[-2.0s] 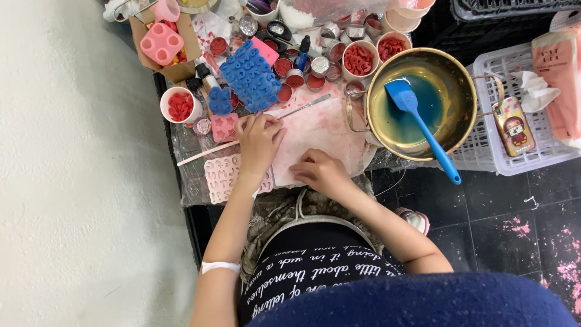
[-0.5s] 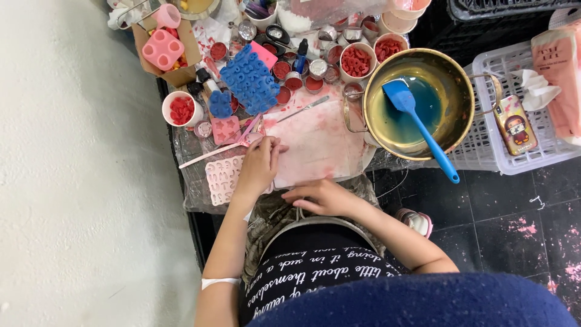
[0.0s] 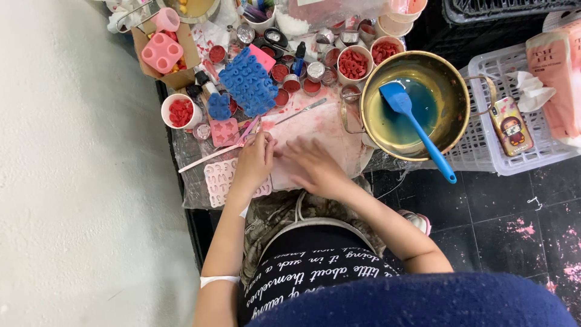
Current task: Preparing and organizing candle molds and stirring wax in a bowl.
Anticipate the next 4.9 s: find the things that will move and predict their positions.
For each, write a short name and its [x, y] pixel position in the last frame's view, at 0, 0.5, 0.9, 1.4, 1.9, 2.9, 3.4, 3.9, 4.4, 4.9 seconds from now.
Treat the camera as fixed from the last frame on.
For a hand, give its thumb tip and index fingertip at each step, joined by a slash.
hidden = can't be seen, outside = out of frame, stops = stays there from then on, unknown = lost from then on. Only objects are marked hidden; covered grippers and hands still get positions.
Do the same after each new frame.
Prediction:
gold metal pot: [415, 105] [415, 105] [415, 105] [415, 105] [408, 109] [340, 153] [310, 145] [314, 143] stops
blue silicone spatula: [417, 128] [417, 128] [422, 133] [452, 147] [456, 151] [388, 172] [372, 158] [372, 147] [369, 151] [357, 128]
left hand: [274, 142]/[269, 142] [335, 116]/[333, 107] [374, 108]/[383, 92] [364, 154]/[354, 134] [361, 152]/[348, 117] [277, 148]/[282, 133] [264, 165]/[257, 151] [270, 168]/[261, 148] [274, 172]/[263, 148] [271, 181]/[266, 155]
right hand: [293, 177]/[284, 152] [342, 182]/[339, 175] [437, 163]/[448, 152] [500, 162]/[504, 158] [524, 167]/[496, 169] [426, 186]/[421, 189] [382, 167]/[395, 154] [375, 151]/[391, 147] [373, 154]/[390, 145] [361, 130]/[371, 127]

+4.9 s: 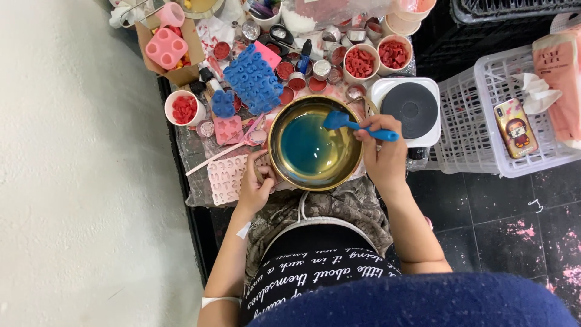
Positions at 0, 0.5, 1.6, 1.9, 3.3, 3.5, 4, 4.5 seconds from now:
blue silicone spatula: [359, 127] [324, 112] [301, 156] [322, 162] [308, 156] [305, 160] [316, 171] [350, 142]
left hand: [270, 178]/[266, 151] [272, 178]/[267, 151] [292, 184]/[263, 167] stops
right hand: [363, 129]/[373, 127] [329, 117]/[332, 110] [301, 150]/[302, 154] [320, 157]/[322, 161] [309, 161]/[306, 158] [305, 163]/[305, 164] [321, 173]/[318, 178] [356, 144]/[356, 143]

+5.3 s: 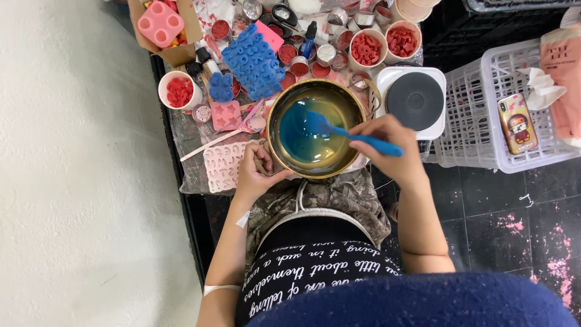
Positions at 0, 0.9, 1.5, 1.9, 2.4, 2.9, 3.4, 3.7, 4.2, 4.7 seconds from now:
blue silicone spatula: [350, 135] [362, 121] [360, 142] [355, 156] [352, 154] [353, 162] [359, 159] [372, 153] [372, 152] [367, 157]
left hand: [291, 171]/[263, 156] [291, 170]/[262, 157] [292, 170]/[261, 159] [292, 171]/[262, 160] [294, 172]/[264, 161] [294, 171]/[264, 160] [293, 172]/[264, 163] [292, 172]/[267, 165] [258, 142]/[267, 152] [259, 141]/[265, 147]
right hand: [353, 142]/[367, 133] [360, 130]/[363, 121] [358, 132]/[364, 131] [357, 144]/[355, 153] [356, 152]/[349, 154] [364, 162]/[354, 163] [385, 160]/[360, 161] [375, 165]/[371, 155] [363, 158]/[372, 158] [356, 157]/[366, 159]

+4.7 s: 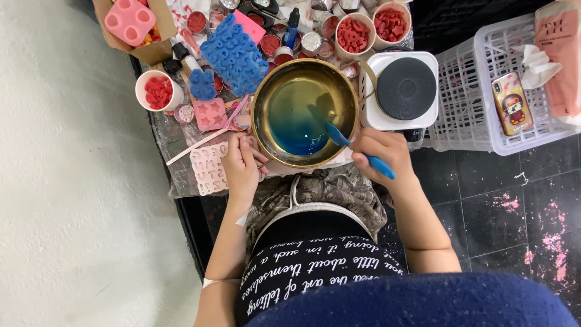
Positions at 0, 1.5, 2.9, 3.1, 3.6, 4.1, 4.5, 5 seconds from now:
blue silicone spatula: [359, 151] [338, 155] [318, 163] [316, 158] [324, 164] [314, 156] [326, 143] [329, 158]
right hand: [347, 152]/[358, 153] [323, 164]/[340, 158] [312, 179]/[319, 166] [314, 170]/[312, 161] [321, 186]/[327, 169] [318, 168]/[313, 160] [344, 135]/[325, 144] [331, 181]/[335, 171]

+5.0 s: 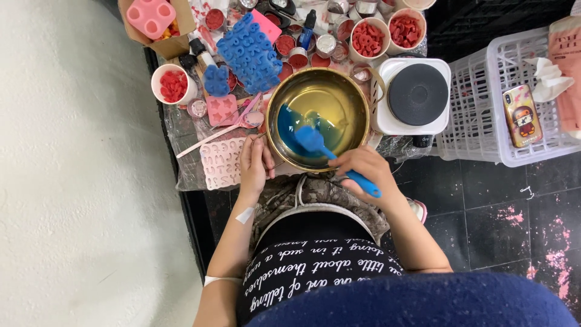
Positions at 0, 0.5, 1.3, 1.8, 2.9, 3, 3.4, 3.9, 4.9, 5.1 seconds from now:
gold metal pot: [318, 119] [317, 125] [320, 128] [320, 133] stops
blue silicone spatula: [336, 161] [361, 151] [363, 112] [348, 110] [342, 102] [348, 102] [337, 103] [324, 110] [318, 133] [327, 129]
left hand: [257, 139]/[267, 143] [256, 138]/[266, 146] [267, 152]/[258, 125] [266, 159]/[263, 128] [267, 159]/[264, 126] [267, 158]/[264, 126] [269, 161]/[267, 127] [268, 159]/[267, 127] stops
right hand: [337, 183]/[342, 173] [378, 141]/[367, 157] [367, 117]/[370, 110] [349, 112]/[353, 107] [347, 103]/[349, 100] [352, 102]/[353, 96] [341, 104]/[339, 100] [332, 111]/[331, 104] [321, 133]/[319, 133] [332, 132]/[331, 133]

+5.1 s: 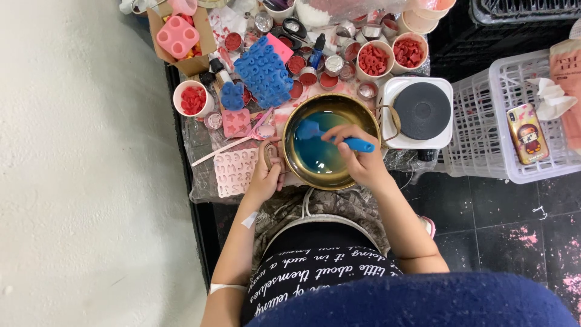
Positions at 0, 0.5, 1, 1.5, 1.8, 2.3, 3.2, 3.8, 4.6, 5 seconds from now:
blue silicone spatula: [334, 138] [344, 151] [364, 159] [353, 160] [357, 158] [349, 162] [343, 154] [337, 154] stops
long pale pink spoon: [232, 145] [232, 145] [232, 145] [232, 145] [232, 145] [232, 145] [221, 139] [265, 132] [376, 158] [373, 158]
left hand: [279, 164]/[277, 138] [278, 164]/[276, 137] [277, 164]/[275, 137] [277, 164]/[276, 136] [279, 166]/[278, 138] [241, 152]/[235, 138] [218, 148]/[211, 146] [261, 137]/[257, 129] [258, 142]/[258, 136] [257, 141]/[259, 134]
right hand: [338, 141]/[337, 142] [351, 152]/[347, 155] [370, 148]/[360, 154] [351, 161]/[355, 164] [354, 165]/[359, 166] [354, 184]/[357, 175] [345, 178]/[348, 178] [337, 162]/[341, 149] [359, 148]/[353, 145] [358, 154]/[350, 152]

